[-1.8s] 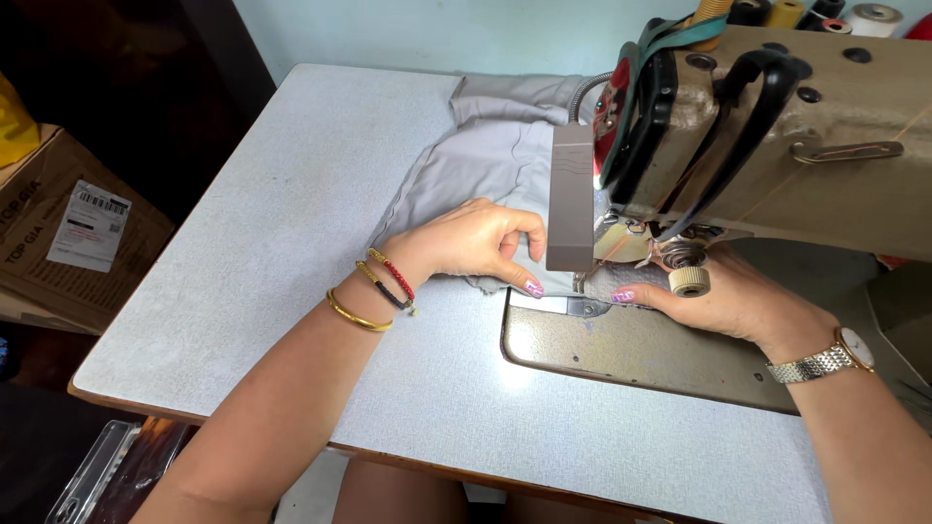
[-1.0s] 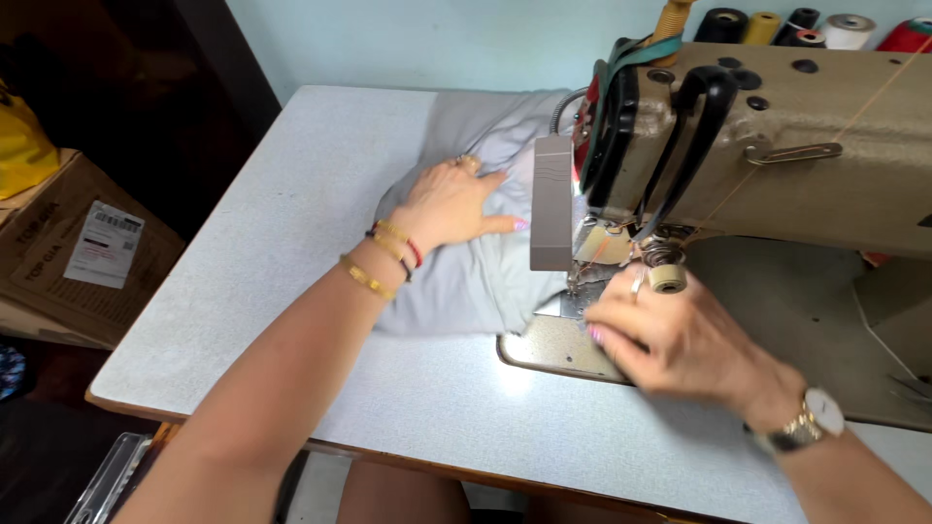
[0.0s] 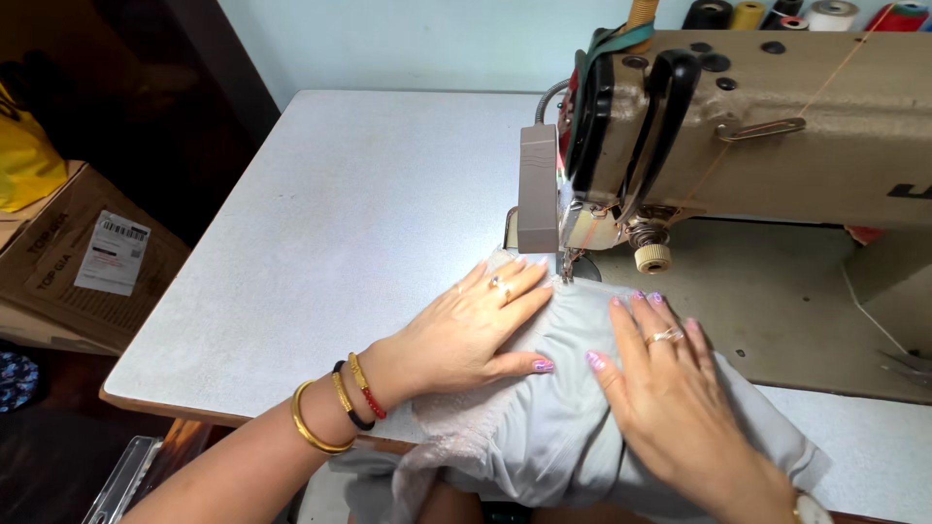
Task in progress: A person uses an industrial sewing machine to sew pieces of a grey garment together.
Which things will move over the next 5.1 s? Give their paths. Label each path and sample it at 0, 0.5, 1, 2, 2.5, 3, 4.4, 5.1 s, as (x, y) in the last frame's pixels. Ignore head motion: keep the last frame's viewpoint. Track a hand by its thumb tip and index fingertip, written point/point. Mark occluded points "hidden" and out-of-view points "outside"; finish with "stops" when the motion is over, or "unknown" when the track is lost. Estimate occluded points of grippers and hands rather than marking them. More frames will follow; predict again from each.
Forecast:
grey garment with shirred waistband: (575, 400) (614, 411) (617, 394) (619, 374) (618, 362) (600, 375) (602, 370) (600, 353)
left hand: (544, 366)/(547, 291) (589, 387)/(552, 294) (588, 368)/(547, 282) (585, 319)/(544, 252) (584, 294)/(562, 216) (577, 370)/(549, 298) (584, 334)/(547, 244) (588, 292)/(563, 215)
right hand: (595, 368)/(614, 306) (634, 352)/(628, 284) (631, 329)/(622, 266) (631, 282)/(622, 243) (622, 257)/(622, 236) (591, 350)/(615, 288) (612, 281)/(604, 246) (612, 252)/(610, 232)

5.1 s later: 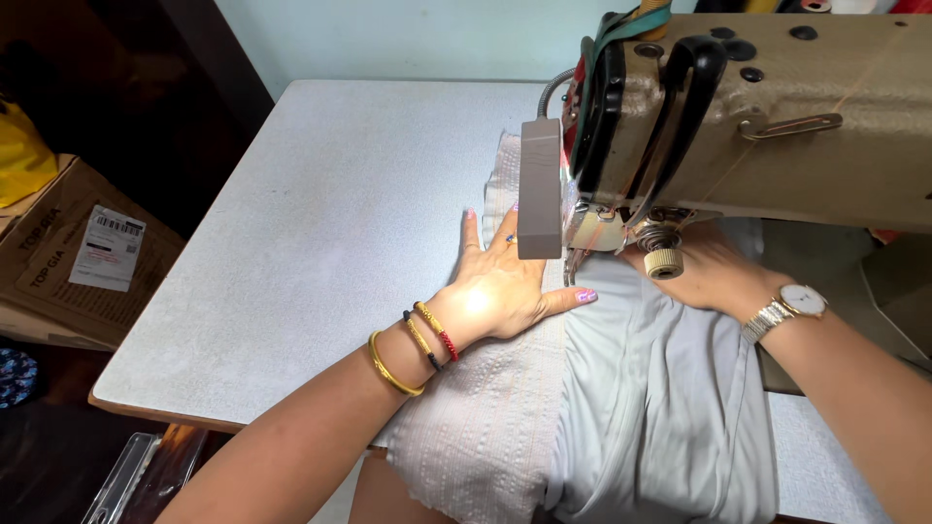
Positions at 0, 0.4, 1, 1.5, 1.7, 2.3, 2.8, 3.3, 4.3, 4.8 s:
grey garment with shirred waistband: (604, 357) (600, 367) (596, 377) (607, 363) (611, 359) (614, 337) (600, 328) (591, 317) (599, 306) (597, 282)
left hand: (592, 294)/(567, 211) (576, 324)/(559, 265) (579, 375)/(551, 284) (585, 347)/(551, 261) (587, 334)/(564, 233) (588, 297)/(565, 217) (570, 364)/(545, 275) (572, 367)/(544, 262) (581, 313)/(559, 220) (578, 301)/(562, 204)
right hand: (617, 251)/(615, 228) (598, 294)/(609, 268) (606, 339)/(610, 280) (611, 310)/(608, 255) (613, 295)/(609, 252) (590, 249)/(618, 257) (590, 344)/(594, 286) (598, 327)/(596, 270) (581, 262)/(586, 249) (595, 257)/(608, 247)

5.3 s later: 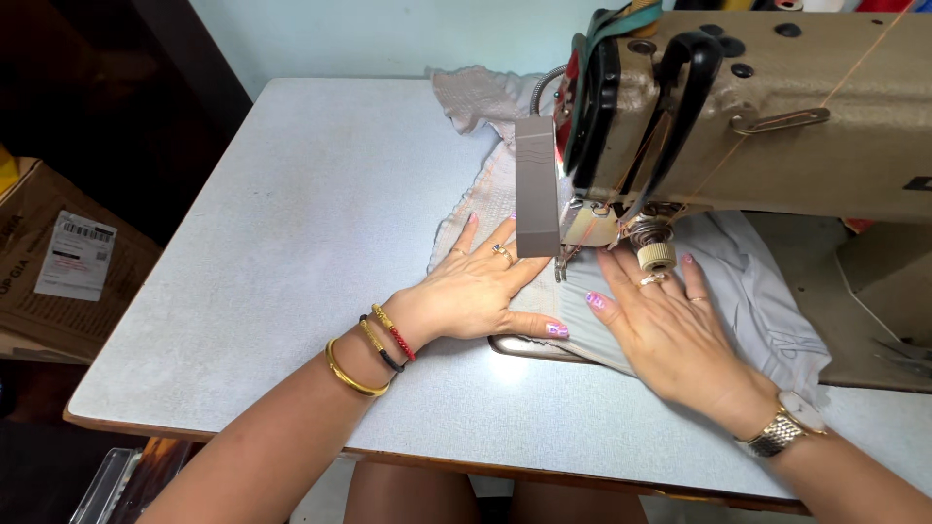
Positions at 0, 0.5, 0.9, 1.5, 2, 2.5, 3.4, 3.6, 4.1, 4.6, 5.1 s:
grey garment with shirred waistband: (590, 269) (582, 267) (578, 257) (588, 234) (585, 218) (402, 247) (527, 423) (522, 416) (534, 410) (535, 391) (530, 370)
left hand: (562, 328)/(555, 245) (559, 326)/(558, 238) (563, 306)/(559, 228) (557, 270)/(555, 214) (520, 183)/(520, 158) (476, 304)/(407, 292) (574, 390)/(540, 292) (583, 395)/(542, 293) (582, 387)/(537, 283) (575, 362)/(537, 260) (571, 335)/(548, 241)
right hand: (596, 299)/(604, 255) (599, 287)/(605, 253) (585, 254)/(599, 254) (588, 234)/(602, 226) (623, 237)/(645, 265) (565, 307)/(624, 313) (595, 367)/(596, 301) (602, 362)/(596, 295) (609, 345)/(596, 285) (612, 323)/(596, 264) (608, 295)/(596, 247)

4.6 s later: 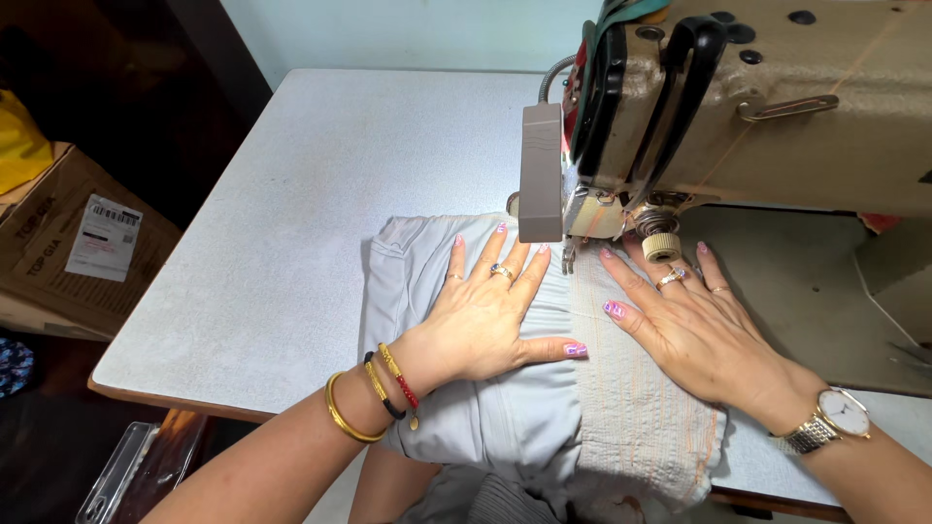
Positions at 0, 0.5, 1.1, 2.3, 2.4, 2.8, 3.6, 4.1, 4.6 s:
grey garment with shirred waistband: (539, 378) (535, 358) (533, 330) (535, 331) (538, 327) (535, 314) (526, 299) (522, 303) (539, 312)
left hand: (578, 350)/(545, 249) (576, 323)/(557, 231) (569, 293)/(567, 196) (567, 356)/(543, 254) (569, 349)/(544, 248) (561, 323)/(563, 226) (565, 272)/(563, 192) (585, 332)/(561, 268) (563, 345)/(549, 262)
right hand: (618, 313)/(604, 255) (615, 286)/(606, 239) (613, 261)/(618, 262) (605, 299)/(614, 243) (605, 293)/(613, 242) (606, 268)/(619, 259) (589, 222)/(610, 220) (596, 277)/(600, 243) (597, 289)/(608, 245)

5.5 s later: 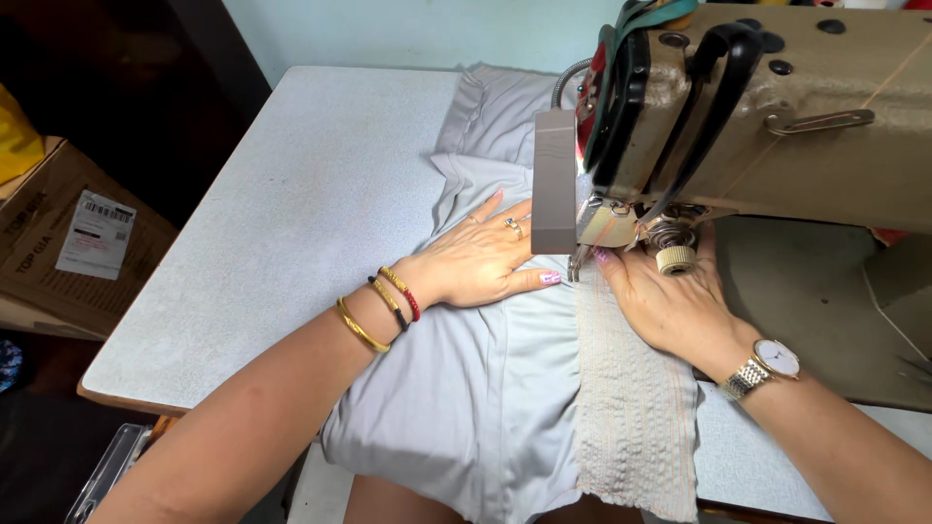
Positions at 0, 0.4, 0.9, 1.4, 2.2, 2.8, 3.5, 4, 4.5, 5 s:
grey garment with shirred waistband: (532, 306) (524, 296) (506, 286) (512, 272) (512, 242) (504, 206) (502, 203) (505, 188) (505, 165) (492, 201)
left hand: (558, 276)/(571, 228) (557, 258)/(571, 214) (574, 344)/(569, 290) (559, 329)/(562, 273) (557, 280)/(569, 238) (567, 242)/(578, 208) (545, 293)/(562, 251) (550, 266)/(568, 226) (555, 226)/(560, 201) (526, 213)/(495, 175)
right hand: (586, 242)/(599, 221) (591, 223)/(606, 195) (585, 312)/(603, 261) (604, 313)/(608, 259) (606, 273)/(610, 245) (595, 231)/(616, 228) (593, 274)/(598, 261) (582, 241)/(589, 246) (588, 235)/(606, 245) (634, 252)/(647, 258)

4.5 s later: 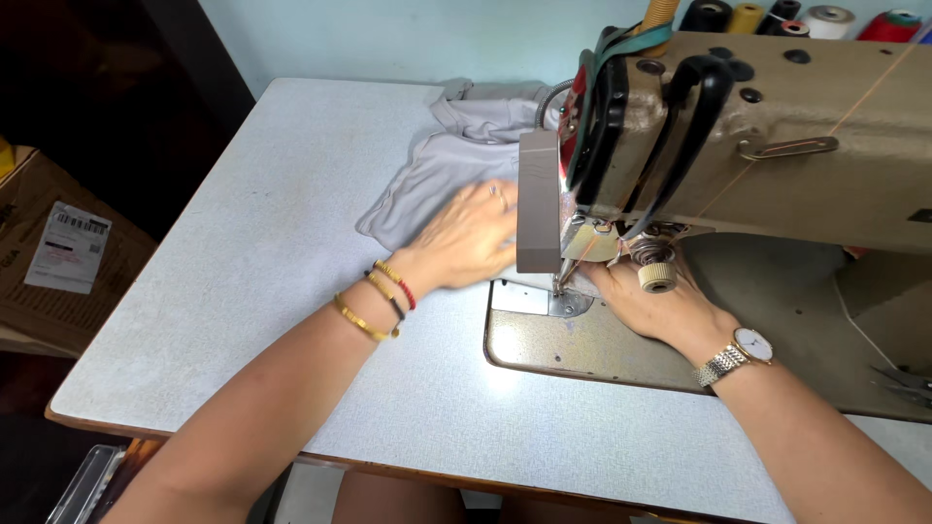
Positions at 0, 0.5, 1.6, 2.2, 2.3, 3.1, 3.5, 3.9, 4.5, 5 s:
grey garment with shirred waistband: (488, 182) (475, 217) (542, 424) (590, 423) (596, 420) (602, 398) (604, 378) (599, 382) (591, 391) (595, 381)
left hand: (538, 242)/(543, 217) (509, 229)/(478, 191) (525, 377)/(539, 293) (564, 387)/(539, 291) (567, 382)/(539, 286) (576, 330)/(542, 250) (581, 308)/(554, 227) (576, 323)/(524, 273) (573, 407)/(534, 296) (575, 375)/(534, 272)
right hand: (570, 252)/(588, 261) (616, 269)/(628, 275) (567, 393)/(594, 318) (611, 374)/(604, 302) (613, 364)/(604, 297) (623, 315)/(608, 265) (622, 286)/(611, 250) (618, 277)/(584, 259) (601, 354)/(601, 291) (604, 327)/(601, 269)

